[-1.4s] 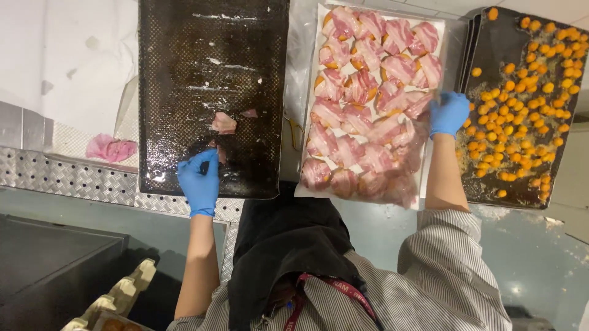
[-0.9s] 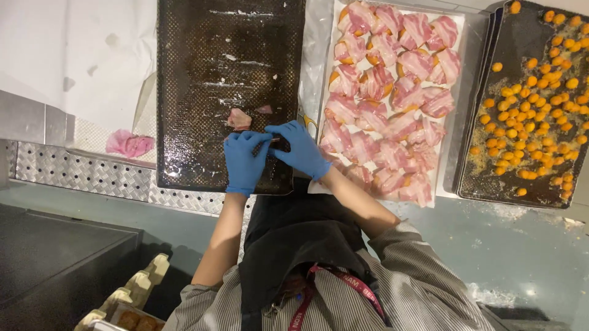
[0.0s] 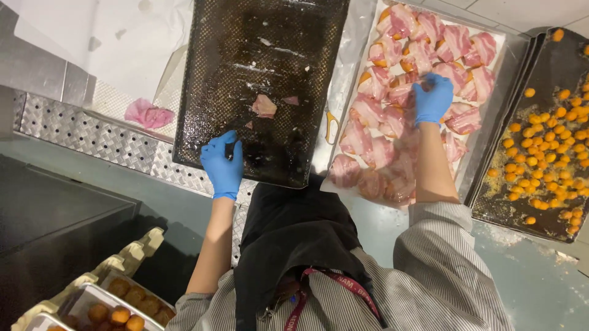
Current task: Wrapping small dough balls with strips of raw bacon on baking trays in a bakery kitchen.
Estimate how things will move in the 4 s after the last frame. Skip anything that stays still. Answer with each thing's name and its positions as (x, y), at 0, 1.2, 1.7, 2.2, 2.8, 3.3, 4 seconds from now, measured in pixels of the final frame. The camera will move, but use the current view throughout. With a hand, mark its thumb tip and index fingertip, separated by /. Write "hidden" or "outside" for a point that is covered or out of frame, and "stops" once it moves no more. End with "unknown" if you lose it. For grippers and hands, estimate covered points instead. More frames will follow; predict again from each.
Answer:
wide pale bacon piece: (264, 106) (279, 131) (303, 131) (402, 98) (397, 72) hidden hidden
narrow pink bacon strip: hidden hidden (277, 140) (271, 139) (273, 138) (307, 136) (385, 173)
left hand: (239, 142)/(233, 132) (267, 132)/(265, 131) (271, 141)/(270, 133) (271, 142)/(264, 145) (271, 140)/(268, 135) (298, 140)/(299, 127) (294, 138)/(292, 125)
right hand: (413, 85)/(423, 80) (271, 134)/(271, 127) (309, 134)/(314, 133) (399, 100)/(402, 101) (390, 74)/(404, 60) (322, 142)/(324, 135) (394, 183)/(399, 182)

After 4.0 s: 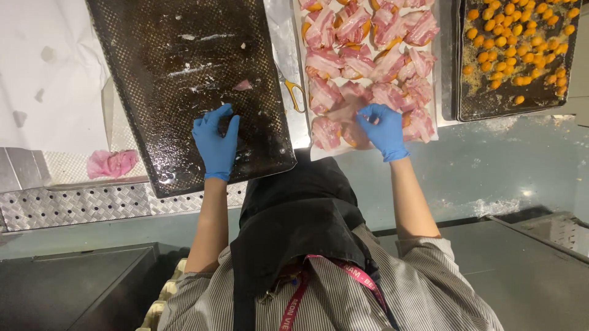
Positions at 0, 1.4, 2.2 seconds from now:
small triangular bacon scrap: (242, 85) (246, 86) (264, 123)
left hand: (238, 119)/(230, 108) (244, 89)/(235, 91) (270, 122)/(258, 109)
right hand: (360, 117)/(364, 114) (344, 124)/(347, 122) (338, 103)/(347, 96)

